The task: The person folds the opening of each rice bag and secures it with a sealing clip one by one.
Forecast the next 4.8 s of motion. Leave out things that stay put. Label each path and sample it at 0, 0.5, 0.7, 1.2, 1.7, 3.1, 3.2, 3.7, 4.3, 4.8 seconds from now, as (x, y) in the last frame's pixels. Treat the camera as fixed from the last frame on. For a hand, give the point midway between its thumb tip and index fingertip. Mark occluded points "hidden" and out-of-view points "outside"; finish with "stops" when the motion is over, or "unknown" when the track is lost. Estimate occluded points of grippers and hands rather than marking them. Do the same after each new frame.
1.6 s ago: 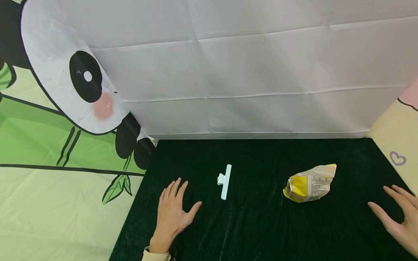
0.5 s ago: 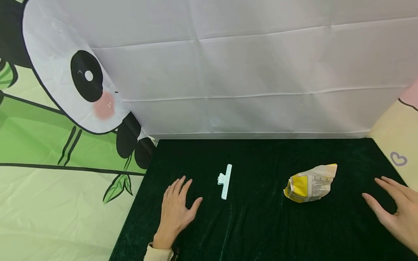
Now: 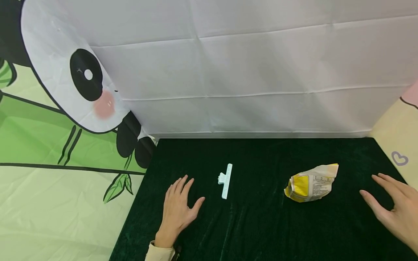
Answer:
right hand: (361, 180) (358, 176) (357, 176) (356, 174) (352, 173) (346, 170) (346, 170) (344, 170) (340, 170) (336, 169)

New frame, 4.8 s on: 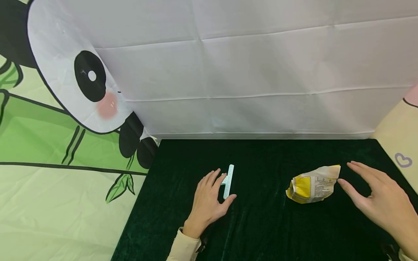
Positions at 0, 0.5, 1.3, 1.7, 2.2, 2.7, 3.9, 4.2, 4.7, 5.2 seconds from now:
left hand: (224, 183) (229, 185) (236, 185) (240, 185) (245, 185) (250, 185) (268, 184) (275, 181) unknown
right hand: (338, 170) (334, 169) (332, 170) (331, 168) (329, 169) (327, 169) (324, 165) (325, 161) (323, 160) (323, 165)

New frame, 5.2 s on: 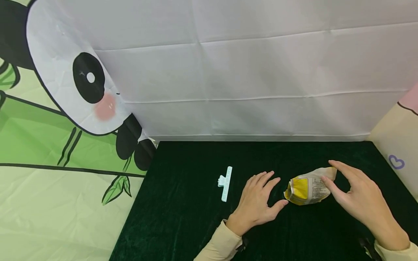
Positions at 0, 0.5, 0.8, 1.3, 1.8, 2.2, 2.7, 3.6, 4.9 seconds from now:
right hand: (319, 170) (316, 174) (314, 173) (313, 168) (314, 168) (314, 168) (313, 169) (312, 169) (310, 172)

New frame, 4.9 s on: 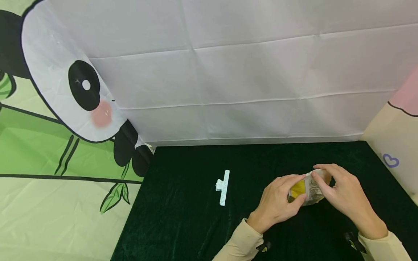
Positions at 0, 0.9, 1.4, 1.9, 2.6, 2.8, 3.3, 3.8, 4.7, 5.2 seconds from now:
yellow and white rice bag: (308, 189) (308, 188) (308, 189) (309, 188) (310, 179) (310, 179) (310, 178) (310, 182) (309, 182) (309, 186)
left hand: (299, 184) (292, 183) (294, 178) (298, 176) (301, 166) (300, 165) (301, 165) (301, 167) (300, 168) (300, 172)

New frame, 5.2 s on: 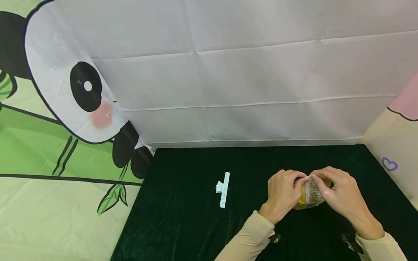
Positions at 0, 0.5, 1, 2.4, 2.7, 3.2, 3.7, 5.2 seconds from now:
yellow and white rice bag: (308, 192) (307, 202) (307, 202) (310, 208) (310, 207) (312, 198) stops
left hand: (299, 177) (299, 185) (296, 188) (290, 197) (290, 197) (297, 188) stops
right hand: (305, 177) (301, 187) (304, 187) (308, 193) (309, 193) (309, 184) (307, 185) (304, 186)

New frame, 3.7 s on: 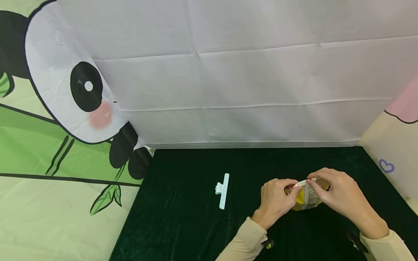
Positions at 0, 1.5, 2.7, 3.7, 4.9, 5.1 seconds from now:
right hand: (302, 182) (299, 183) (296, 187) (295, 187) (298, 182) (299, 181)

